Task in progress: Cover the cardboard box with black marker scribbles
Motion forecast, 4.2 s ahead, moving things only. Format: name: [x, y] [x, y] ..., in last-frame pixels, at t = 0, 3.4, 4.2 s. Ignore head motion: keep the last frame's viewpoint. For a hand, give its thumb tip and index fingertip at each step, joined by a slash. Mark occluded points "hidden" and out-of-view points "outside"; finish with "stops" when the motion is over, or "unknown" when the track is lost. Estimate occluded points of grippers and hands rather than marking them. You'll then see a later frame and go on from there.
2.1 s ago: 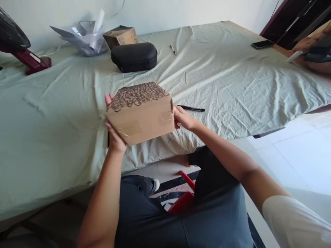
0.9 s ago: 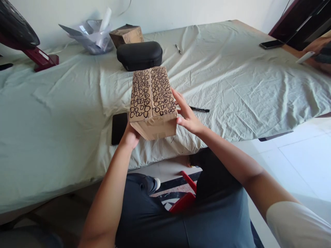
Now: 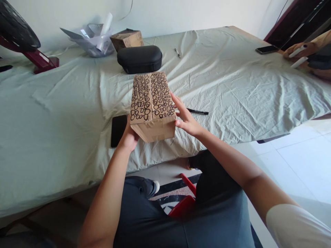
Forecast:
cardboard box with black scribbles: [152, 107] [150, 114] [153, 111]
right hand: [175, 123]/[165, 93] [168, 137]/[167, 92] [168, 137]/[169, 92]

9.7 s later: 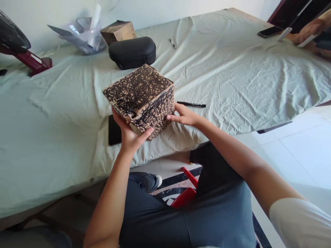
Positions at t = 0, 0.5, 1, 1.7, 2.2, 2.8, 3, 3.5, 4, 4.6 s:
cardboard box with black scribbles: [142, 101] [128, 96] [126, 97] [125, 93] [125, 94] [123, 95] [135, 99] [140, 99] [138, 104] [138, 104]
black marker: [194, 105] [192, 105] [193, 106] [189, 96] [188, 89] [193, 88] [208, 96] [185, 131] [181, 128] [182, 129]
black marker cap: [181, 103] [179, 101] [177, 101] [174, 109] stops
left hand: [153, 130]/[115, 105] [151, 123]/[102, 100] [151, 120]/[100, 98] [154, 118]/[101, 95] [153, 119]/[101, 95] [153, 119]/[107, 98] [155, 121]/[125, 105] [163, 122]/[135, 105] [162, 123]/[141, 107] [162, 124]/[144, 108]
right hand: [167, 116]/[160, 105] [180, 104]/[178, 103] [177, 104]/[178, 101] [186, 96]/[178, 91] [188, 96]/[177, 92] [189, 88]/[191, 81] [196, 89]/[191, 91] [169, 120]/[166, 120] [167, 120]/[166, 117] [166, 119]/[165, 116]

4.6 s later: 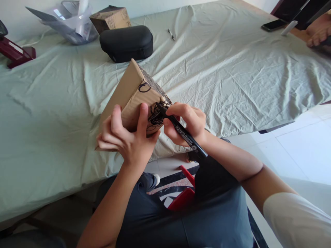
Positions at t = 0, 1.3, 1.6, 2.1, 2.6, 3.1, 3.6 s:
cardboard box with black scribbles: [133, 102] [132, 110] [131, 111] [124, 108] [123, 108] [122, 104] [120, 100]
black marker: [184, 133] [190, 121] [183, 137] [175, 139] [174, 138] [181, 130] [194, 97]
left hand: [161, 124]/[140, 106] [158, 125]/[152, 107] [157, 122]/[151, 106] [154, 121]/[140, 98] [149, 120]/[135, 96] [145, 121]/[125, 95] [142, 123]/[110, 95]
right hand: [166, 121]/[164, 117] [166, 117]/[172, 119] [165, 122]/[167, 126] [159, 131]/[160, 134] [158, 129]/[162, 133] [167, 120]/[168, 125] [173, 88]/[175, 93]

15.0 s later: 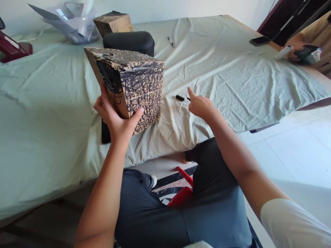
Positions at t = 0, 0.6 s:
black marker: [197, 101] [187, 100]
left hand: [140, 109]/[102, 83] [158, 119]/[114, 90]
right hand: [192, 105]/[188, 87] [176, 99]/[180, 76]

